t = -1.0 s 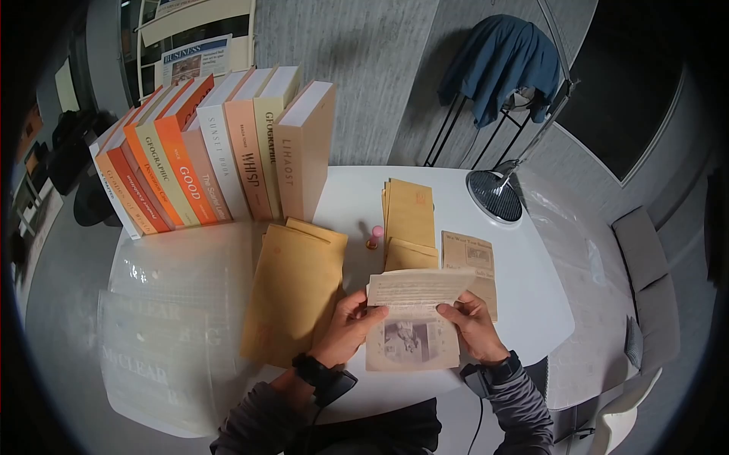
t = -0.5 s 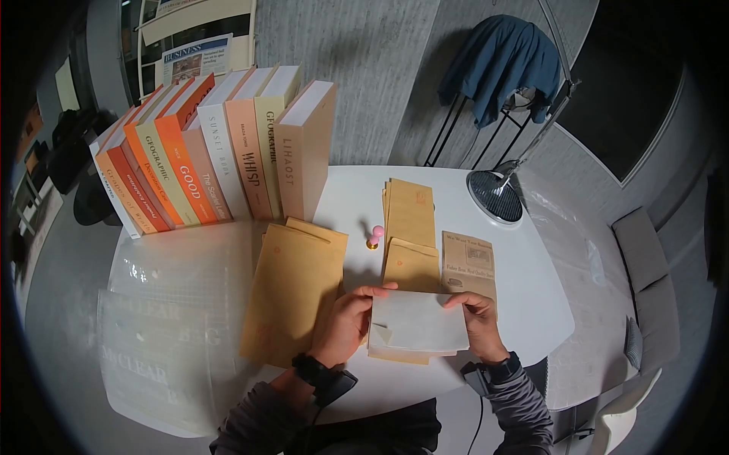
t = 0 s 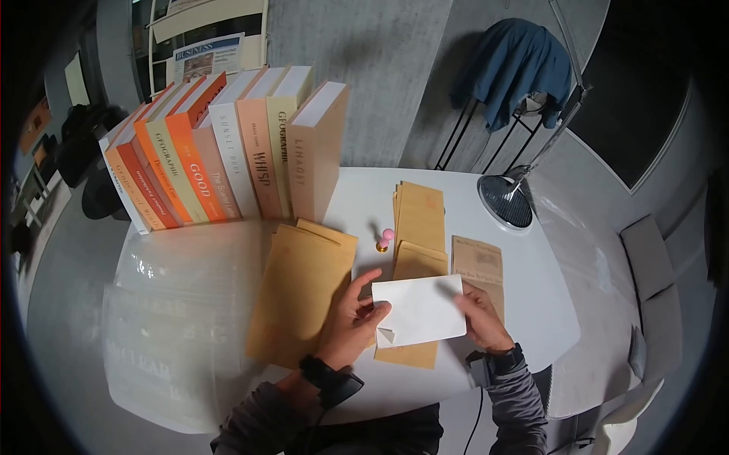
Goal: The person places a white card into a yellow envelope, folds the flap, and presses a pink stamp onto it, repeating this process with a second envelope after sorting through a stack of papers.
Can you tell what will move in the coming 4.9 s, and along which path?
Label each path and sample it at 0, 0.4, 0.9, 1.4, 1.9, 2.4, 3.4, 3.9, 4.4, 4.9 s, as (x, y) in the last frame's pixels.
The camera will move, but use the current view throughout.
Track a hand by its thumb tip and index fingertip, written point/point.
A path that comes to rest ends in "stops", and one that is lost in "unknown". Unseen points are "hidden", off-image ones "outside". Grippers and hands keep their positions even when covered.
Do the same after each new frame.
folded white paper with printed inside: (419, 309) (412, 296) (421, 284) (422, 292) (416, 303) (420, 281) (446, 272) (446, 275) (434, 249) (427, 283)
left hand: (388, 308)/(379, 275) (387, 315)/(384, 286) (393, 310)/(391, 289) (385, 309)/(387, 287) (389, 315)/(390, 292) (404, 317)/(408, 305) (411, 313)/(405, 297) (426, 294)/(417, 305) (431, 288)/(427, 285) (414, 268)/(414, 263)
right hand: (449, 293)/(439, 283) (436, 284)/(426, 282) (438, 287)/(429, 282) (435, 297)/(430, 288) (428, 308)/(422, 295) (445, 285)/(437, 273) (450, 296)/(444, 301) (440, 321)/(438, 327) (459, 284)/(454, 291) (459, 293)/(453, 299)

